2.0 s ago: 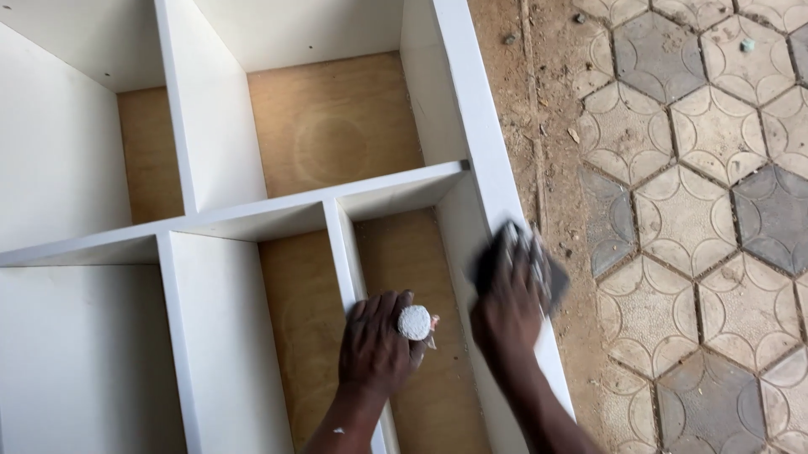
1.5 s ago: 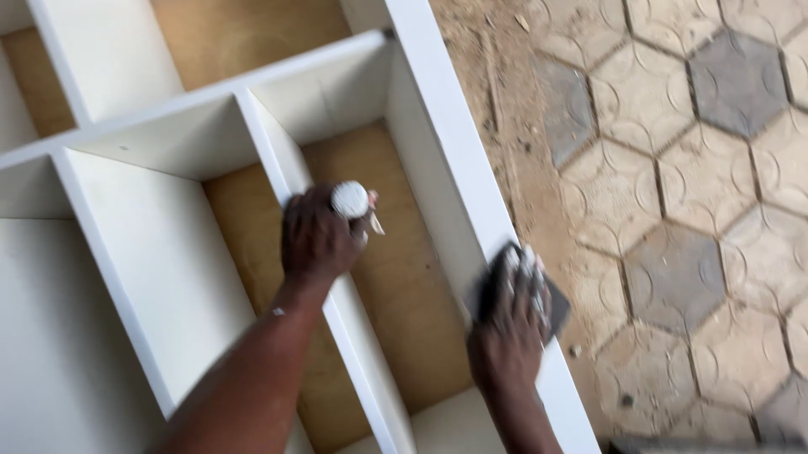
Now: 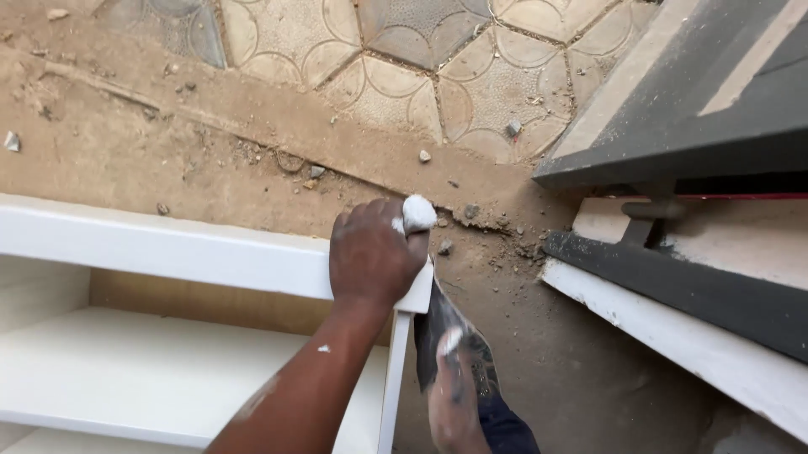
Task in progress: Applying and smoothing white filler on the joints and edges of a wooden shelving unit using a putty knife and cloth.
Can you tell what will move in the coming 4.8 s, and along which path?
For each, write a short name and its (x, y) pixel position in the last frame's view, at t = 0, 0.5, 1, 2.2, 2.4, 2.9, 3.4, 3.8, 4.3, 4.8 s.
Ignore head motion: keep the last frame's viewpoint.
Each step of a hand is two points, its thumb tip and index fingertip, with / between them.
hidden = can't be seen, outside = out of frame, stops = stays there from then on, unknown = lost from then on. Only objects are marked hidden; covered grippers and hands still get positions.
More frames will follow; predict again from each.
dark gray sandpaper sheet: (437, 333) (432, 228) (433, 232) (450, 257) (461, 321) (415, 382) outside (424, 407) (431, 379) outside
white balled cloth pad: (418, 213) (402, 217) (410, 217) (410, 225) (394, 213) outside outside outside outside outside
left hand: (415, 230)/(402, 220) (418, 228)/(391, 198) (415, 228)/(400, 202) (434, 230)/(403, 213) (418, 218)/(397, 207) outside outside outside outside outside
right hand: (450, 371)/(441, 338) (432, 291)/(419, 267) (433, 344)/(423, 346) (445, 264)/(419, 259) (483, 295)/(458, 289) (419, 425)/(397, 396) outside (435, 437)/(412, 393) (404, 343)/(425, 356) outside

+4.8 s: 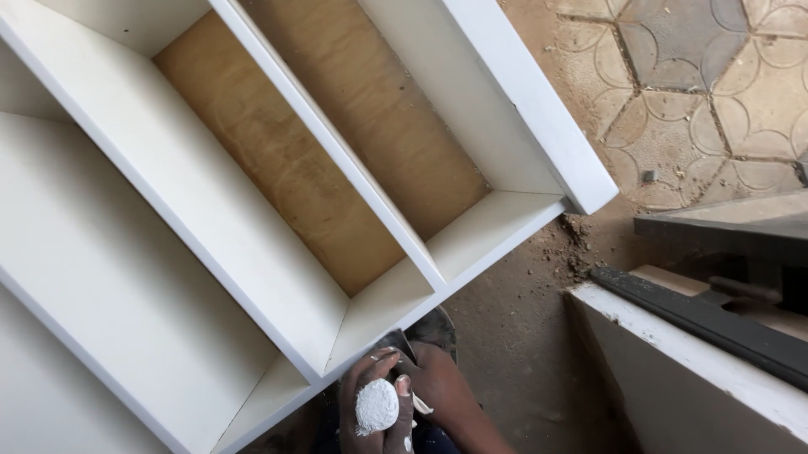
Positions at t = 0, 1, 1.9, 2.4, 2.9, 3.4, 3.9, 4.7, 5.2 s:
dark gray sandpaper sheet: (396, 348) (400, 226) (322, 134) outside (268, 74) outside (372, 197) (415, 336) (334, 405)
white balled cloth pad: (377, 406) (375, 362) (341, 233) (261, 194) (272, 205) (277, 215) (291, 299) outside outside
left hand: (404, 381)/(400, 358) (395, 349)/(390, 328) (360, 209)/(352, 200) (281, 177)/(296, 164) (279, 181)/(298, 166) (281, 191)/(296, 179) unknown
right hand: (389, 343)/(401, 375) (408, 266)/(382, 209) (350, 161)/(318, 107) outside (294, 97)/(261, 41) outside (397, 225)/(371, 192) (418, 358)/(398, 320) (338, 434)/(321, 394)

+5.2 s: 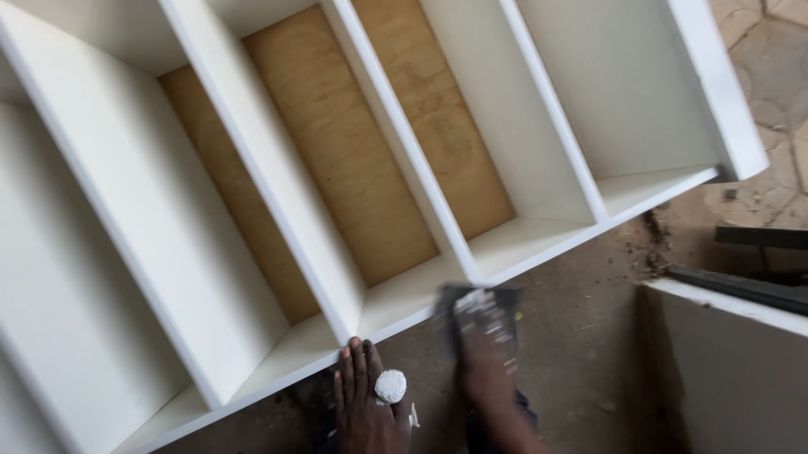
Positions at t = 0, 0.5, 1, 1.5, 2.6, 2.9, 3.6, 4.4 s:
dark gray sandpaper sheet: (478, 322) (414, 346) (368, 359) (343, 309) (277, 178) (299, 219) (229, 32) outside
white balled cloth pad: (391, 386) (301, 417) (268, 412) (236, 399) (248, 320) (267, 298) (241, 180) (240, 184)
left hand: (402, 386)/(369, 344) (319, 415)/(298, 375) (282, 407)/(265, 368) (255, 390)/(246, 353) (259, 304)/(254, 280) (278, 282)/(272, 266) (238, 166)/(268, 182) (238, 167)/(272, 185)
right hand: (476, 351)/(471, 309) (413, 379)/(398, 338) (355, 391)/(346, 343) (343, 333)/(323, 285) (292, 208)/(254, 163) (283, 250)/(284, 202) (240, 52)/(200, 30) (215, 17)/outside

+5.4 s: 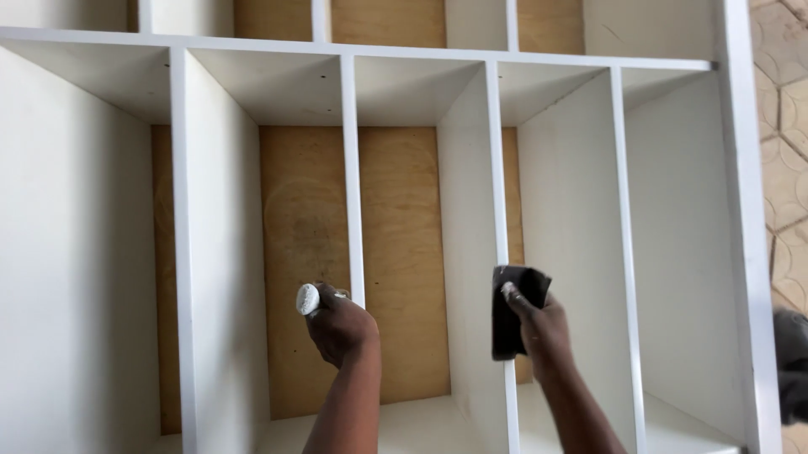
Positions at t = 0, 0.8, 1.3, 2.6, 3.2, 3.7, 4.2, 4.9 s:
dark gray sandpaper sheet: (516, 310) (504, 151) (508, 94) (465, 174) (457, 199) (457, 144) (452, 150) (452, 268)
white balled cloth pad: (308, 299) (416, 194) (416, 204) stops
left hand: (319, 288)/(341, 298) (412, 211)/(402, 200) (418, 207)/(403, 210) stops
right hand: (511, 288)/(513, 289) (493, 128)/(500, 141) (499, 73)/(501, 91) (458, 175)/(480, 189) (453, 196)/(470, 210) (447, 138)/(459, 132) (448, 145)/(459, 145) (448, 264)/(470, 274)

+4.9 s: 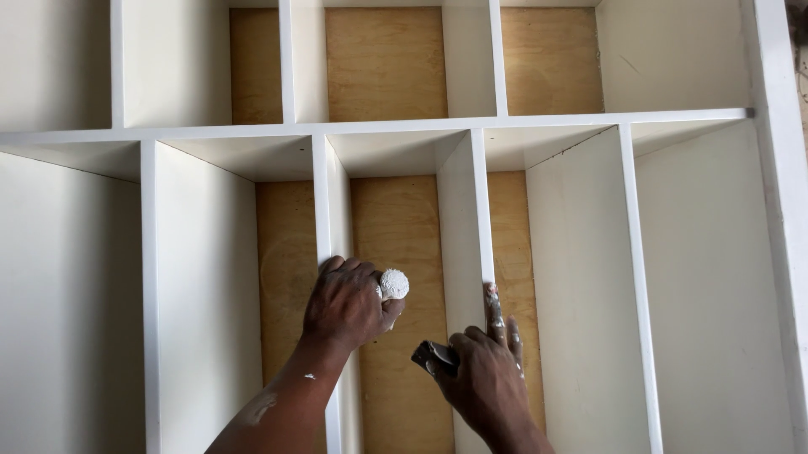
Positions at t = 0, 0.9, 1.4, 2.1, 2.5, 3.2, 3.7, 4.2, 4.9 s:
dark gray sandpaper sheet: (434, 359) (430, 256) (431, 250) (424, 254) (426, 259) (429, 261) (424, 259) (429, 262) (424, 256)
white balled cloth pad: (394, 284) (395, 283) (397, 286) (376, 262) (380, 236) (375, 332) (362, 170) (412, 163) (354, 161)
left hand: (396, 294)/(379, 291) (392, 295)/(377, 294) (393, 299)/(378, 295) (386, 265)/(359, 220) (384, 246)/(348, 208) (386, 331)/(342, 294) (369, 181)/(339, 145) (414, 172)/(387, 133) (363, 172)/(326, 131)
right hand: (429, 356)/(454, 367) (428, 262)/(442, 272) (433, 261)/(444, 269) (420, 255)/(441, 272) (423, 255)/(442, 271) (430, 254)/(454, 280) (421, 255)/(440, 269) stops

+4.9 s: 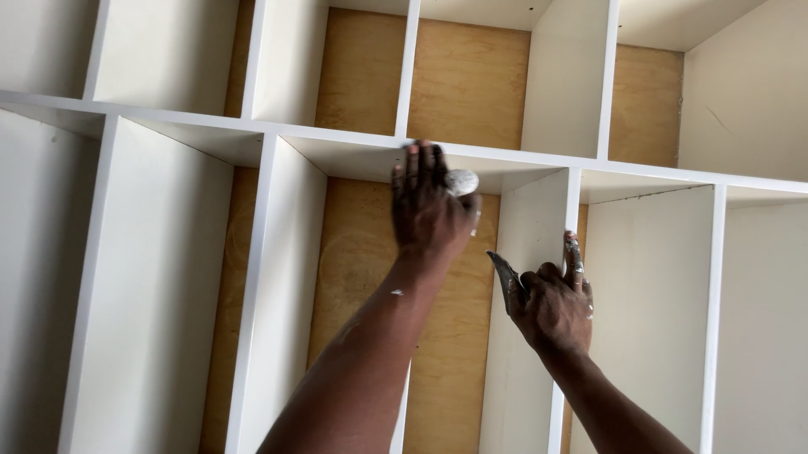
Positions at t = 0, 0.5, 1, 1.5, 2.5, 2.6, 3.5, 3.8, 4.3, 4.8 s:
dark gray sandpaper sheet: (508, 281) (510, 285) (508, 284) (511, 283) (511, 268) (515, 262) (596, 217) (595, 315) (607, 237) (599, 191)
white balled cloth pad: (461, 183) (455, 257) (463, 219) (459, 388) (476, 350) (480, 324) (471, 329) stops
left hand: (468, 194)/(438, 150) (461, 263)/(433, 214) (471, 233)/(437, 183) (465, 383)/(429, 331) (477, 363)/(466, 333) (475, 343)/(466, 320) (479, 339)/(457, 331) stops
right hand: (509, 279)/(521, 293) (511, 284)/(524, 294) (513, 280)/(529, 302) (515, 279)/(533, 308) (524, 280)/(527, 279) (526, 277)/(528, 260) (583, 204)/(587, 214) (586, 282)/(587, 293) (614, 224)/(611, 224) (590, 169)/(591, 182)

